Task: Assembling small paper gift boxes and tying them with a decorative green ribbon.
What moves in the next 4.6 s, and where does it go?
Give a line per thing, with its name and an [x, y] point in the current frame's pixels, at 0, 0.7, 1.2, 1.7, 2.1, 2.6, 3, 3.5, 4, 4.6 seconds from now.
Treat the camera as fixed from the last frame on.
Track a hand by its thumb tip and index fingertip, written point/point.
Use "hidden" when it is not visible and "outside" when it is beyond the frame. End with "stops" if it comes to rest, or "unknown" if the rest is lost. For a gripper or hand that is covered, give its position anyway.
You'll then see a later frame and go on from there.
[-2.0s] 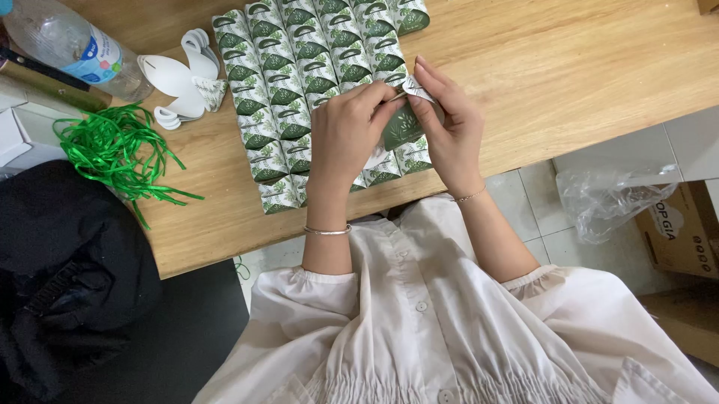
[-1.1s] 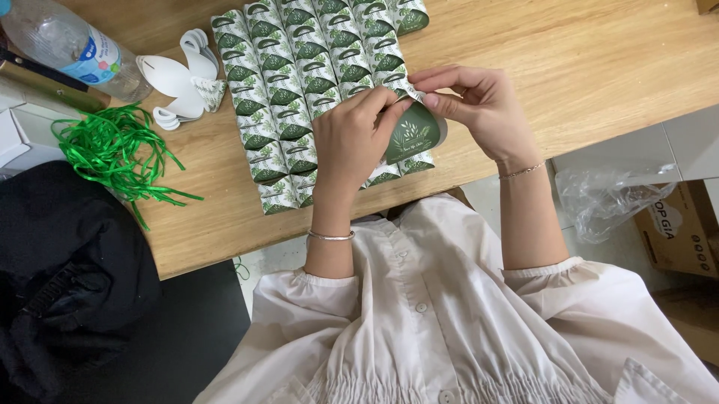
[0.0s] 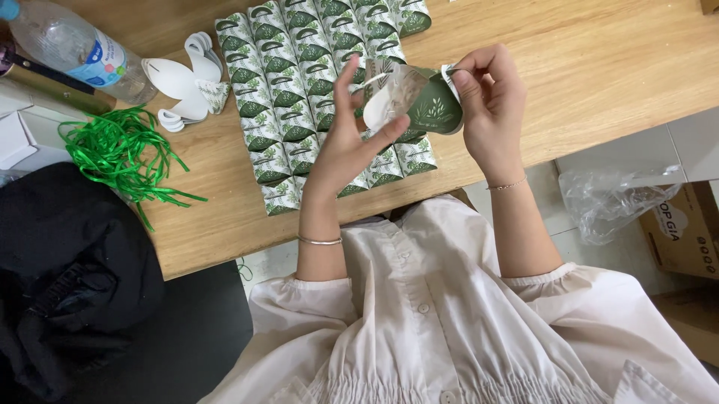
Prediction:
green leaf-print paper gift box: [418, 102] [406, 107] [413, 108] [414, 111] [409, 104] [411, 101] [417, 104] [415, 105] [410, 120] [449, 72]
left hand: [400, 117]/[354, 57] [427, 143]/[370, 47] [435, 116]/[407, 59] [438, 115]/[419, 63] [437, 107]/[400, 55] [378, 107]/[373, 35] [449, 137]/[403, 59] [449, 120]/[406, 75] [428, 128]/[414, 98] [367, 165]/[362, 151]
right hand: [454, 74]/[459, 76] [430, 95]/[434, 88] [422, 106]/[440, 62] [431, 106]/[454, 59] [450, 92]/[449, 81] [464, 79]/[459, 81] [468, 82]/[462, 86] [459, 89]/[452, 91] [433, 151]/[434, 101] [458, 94]/[460, 51]

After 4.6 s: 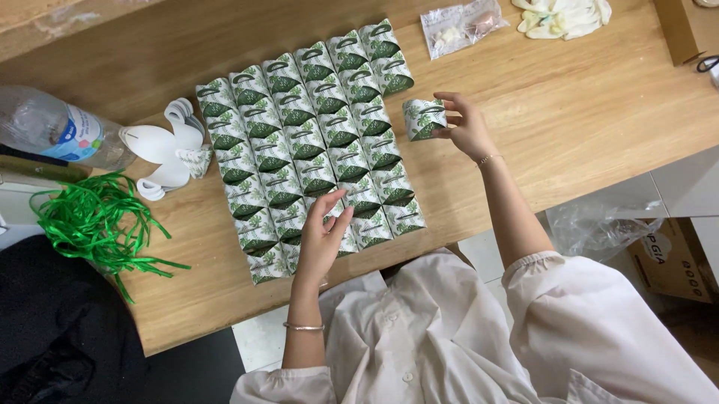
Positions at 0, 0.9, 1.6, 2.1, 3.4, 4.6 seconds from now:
green leaf-print paper gift box: [425, 119] [410, 102] stops
green leaf-print paper gift box: [173, 151] [173, 151] [174, 133] [187, 140] [436, 198] [436, 198]
clear packet of white candy: [446, 34] [446, 34] [446, 34] [446, 34] [446, 34] [454, 52]
left hand: [351, 210]/[345, 195] [310, 214]/[296, 196] [189, 142]/[189, 140] [186, 159]/[176, 159] [419, 266]/[434, 258] [404, 257]/[416, 248]
right hand: [435, 135]/[434, 95] [427, 123]/[444, 84] [449, 169]/[451, 155] [429, 180]/[426, 171] [507, 177]/[519, 160] [463, 49]/[474, 62]

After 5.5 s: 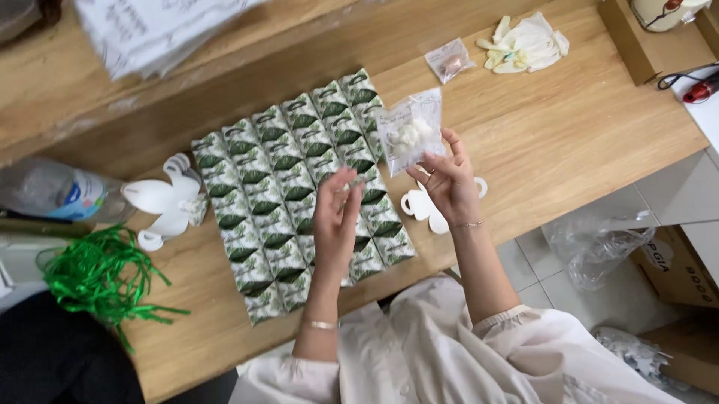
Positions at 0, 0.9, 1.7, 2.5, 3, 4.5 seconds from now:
clear packet of white candy: [410, 131] [345, 288] [354, 305] [359, 305] [343, 305] [365, 242]
left hand: [354, 193]/[347, 172] [324, 258]/[324, 249] [348, 280]/[341, 267] [379, 304]/[350, 273] [362, 309]/[318, 253] [352, 255]/[320, 232]
right hand: [432, 153]/[438, 129] [354, 259]/[355, 248] [371, 248]/[373, 257] [376, 243]/[376, 246] [377, 249]/[360, 249] [378, 233]/[375, 224]

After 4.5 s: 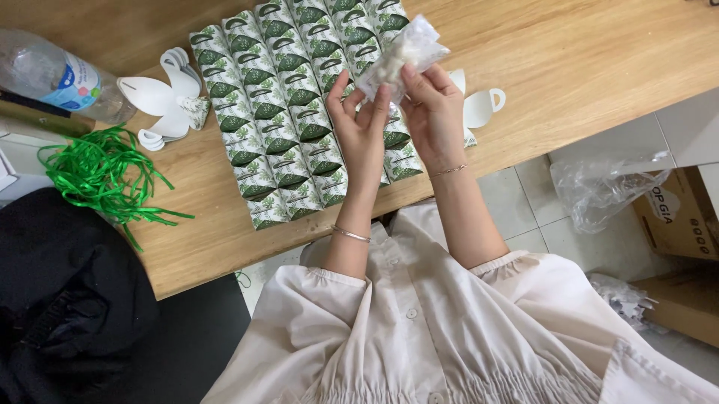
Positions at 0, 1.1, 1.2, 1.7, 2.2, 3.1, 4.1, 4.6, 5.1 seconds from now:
green leaf-print paper gift box: [469, 110] [473, 133] [477, 136] [482, 129] [421, 98] [389, 92] [410, 111] [410, 128] [410, 132]
clear packet of white candy: [402, 62] [486, 142] [481, 158] [481, 131] [414, 92] [391, 69] hidden hidden hidden
left hand: [384, 92]/[351, 75] [463, 130]/[438, 104] [466, 140]/[443, 119] [468, 127]/[465, 119] [417, 116]/[416, 100] [377, 100]/[397, 89] [377, 104]/[410, 93] [383, 135]/[367, 87] [407, 134]/[388, 88]
right hand: [412, 72]/[410, 64] [483, 143]/[494, 134] [482, 155]/[489, 144] [488, 134]/[490, 123] [422, 105]/[441, 81] [408, 105]/[411, 92] [428, 72]/[442, 55] [423, 89]/[435, 59] [414, 102]/[415, 93]

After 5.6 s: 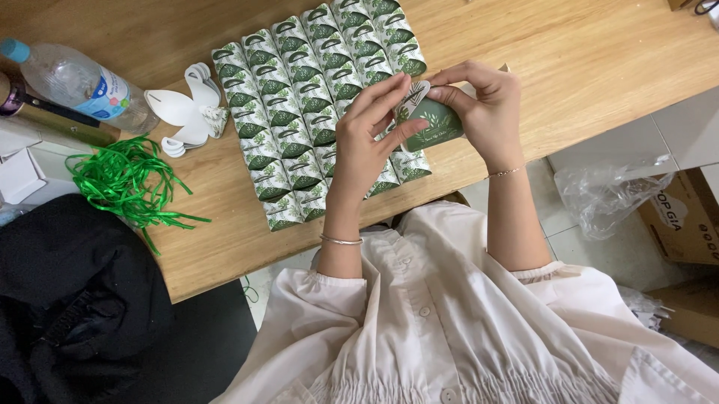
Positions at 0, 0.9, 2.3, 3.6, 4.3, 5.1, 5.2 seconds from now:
green leaf-print paper gift box: [429, 117] [415, 117] [408, 118] [406, 95] [401, 95] [402, 109] [402, 107]
left hand: [422, 122]/[412, 78] [398, 100]/[391, 97] [396, 99]/[383, 90] [408, 100]/[397, 79] [401, 98]/[396, 90] [400, 113]/[392, 116] [400, 112]/[389, 117]
right hand: [430, 91]/[433, 81] [410, 109]/[410, 90] [416, 112]/[414, 83] [417, 91]/[424, 87] [415, 98]/[423, 90] [424, 104]/[427, 101] [420, 105]/[425, 104]

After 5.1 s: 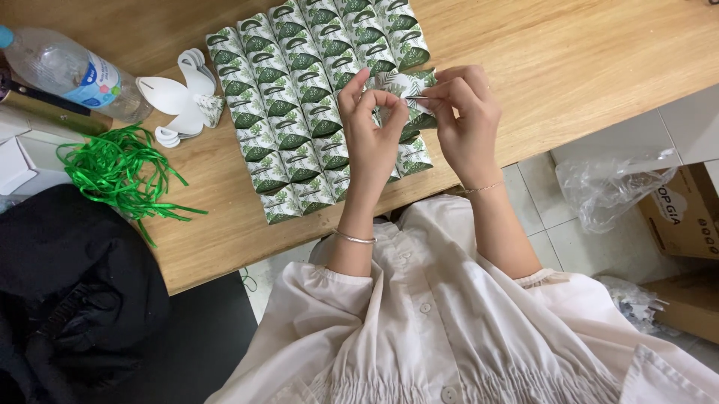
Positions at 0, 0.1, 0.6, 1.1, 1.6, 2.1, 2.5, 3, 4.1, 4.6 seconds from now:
green leaf-print paper gift box: [407, 101] [406, 98] [462, 88] [430, 97] [426, 100] [422, 87] stops
flat petal-shaped paper box blank: [183, 100] [183, 100] [183, 100] [183, 100] [183, 100] [183, 100] [175, 101] [162, 104] [486, 128] [483, 115]
left hand: [404, 105]/[395, 108] [404, 104]/[392, 109] [348, 110]/[342, 106] [287, 208]/[287, 206] [299, 215]/[295, 212] [211, 155]/[194, 151] [203, 110]/[205, 115] [151, 112]/[153, 115] [460, 205]/[456, 191] [425, 194]/[422, 192]
right hand: [430, 96]/[432, 93] [425, 97]/[430, 96] [471, 84]/[481, 77] [440, 97]/[441, 91] [430, 96]/[434, 92] [436, 114]/[434, 99] [454, 141]/[451, 137] [422, 149]/[420, 143] [501, 139]/[498, 139] [539, 102]/[564, 79]

